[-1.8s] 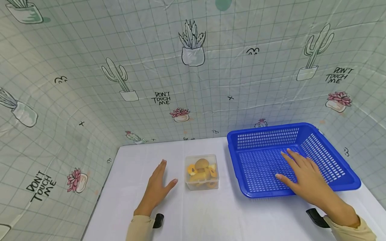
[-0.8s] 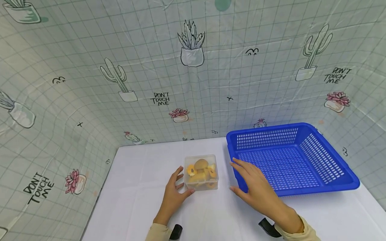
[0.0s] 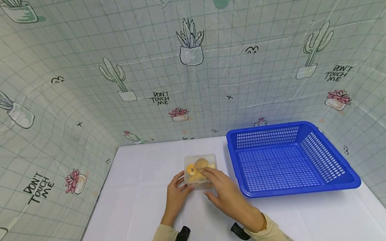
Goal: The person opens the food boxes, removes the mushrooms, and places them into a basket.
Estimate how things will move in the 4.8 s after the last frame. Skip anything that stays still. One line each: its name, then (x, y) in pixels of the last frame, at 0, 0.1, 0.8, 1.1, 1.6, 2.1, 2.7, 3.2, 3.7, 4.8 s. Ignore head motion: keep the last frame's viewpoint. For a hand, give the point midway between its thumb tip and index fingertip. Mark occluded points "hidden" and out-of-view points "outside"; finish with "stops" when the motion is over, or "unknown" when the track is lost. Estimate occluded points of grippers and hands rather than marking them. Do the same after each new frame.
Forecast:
right hand: (205, 180) (204, 180) (204, 176) (203, 177) (202, 178) (203, 177) (203, 175) (204, 174) (203, 174) (201, 170)

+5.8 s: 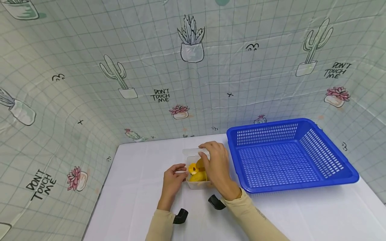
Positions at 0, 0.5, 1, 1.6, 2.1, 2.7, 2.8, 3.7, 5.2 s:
right hand: (201, 149) (201, 142) (204, 135) (205, 136) (208, 158) (207, 172) (207, 173) (209, 175) (212, 175)

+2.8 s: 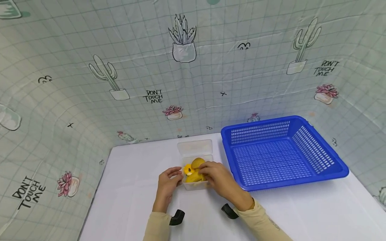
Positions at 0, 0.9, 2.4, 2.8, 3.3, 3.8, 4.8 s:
large yellow mushroom with thick stem: (195, 177) (195, 176) (197, 174) (197, 173) (202, 168) (230, 167) (260, 147)
right hand: (203, 173) (205, 175) (207, 174) (209, 175) (215, 173) (241, 175) (269, 157)

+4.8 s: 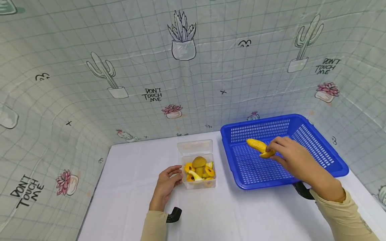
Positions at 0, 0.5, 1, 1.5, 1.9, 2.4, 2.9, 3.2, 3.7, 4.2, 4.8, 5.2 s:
large yellow mushroom with thick stem: (260, 147) (257, 142) (256, 166) stops
small yellow mushroom with ring-shaped cap: (209, 172) (209, 172) (209, 172) (209, 172) (209, 172) (209, 172) (207, 176) (207, 176) (207, 176) (206, 175) (203, 174) (197, 171)
right hand: (269, 156) (264, 149) (245, 161) (226, 168) (216, 168) (206, 169) (205, 173) (206, 174) (206, 175) (205, 174) (204, 170) (202, 171)

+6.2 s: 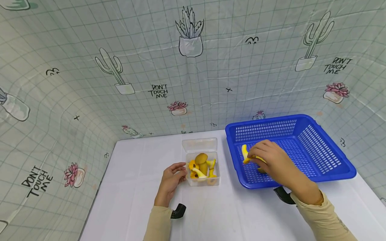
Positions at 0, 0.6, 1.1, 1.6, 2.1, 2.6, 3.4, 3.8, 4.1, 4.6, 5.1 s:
small yellow mushroom with ring-shaped cap: (246, 155) (247, 173) stops
right hand: (250, 160) (259, 153) (234, 165) (213, 170) (207, 172) (204, 174) (197, 170) stops

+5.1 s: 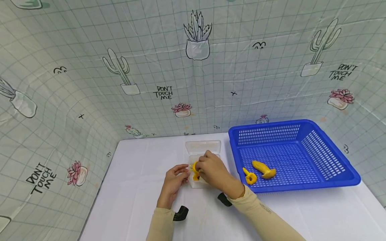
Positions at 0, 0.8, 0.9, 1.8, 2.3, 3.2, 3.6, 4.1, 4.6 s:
small yellow mushroom with pale stem: (198, 172) (214, 168) (220, 166) (277, 158) (286, 160) stops
right hand: (199, 170) (214, 163) (220, 162) (273, 151) (274, 147) (225, 167) (213, 168) (212, 166) (212, 164)

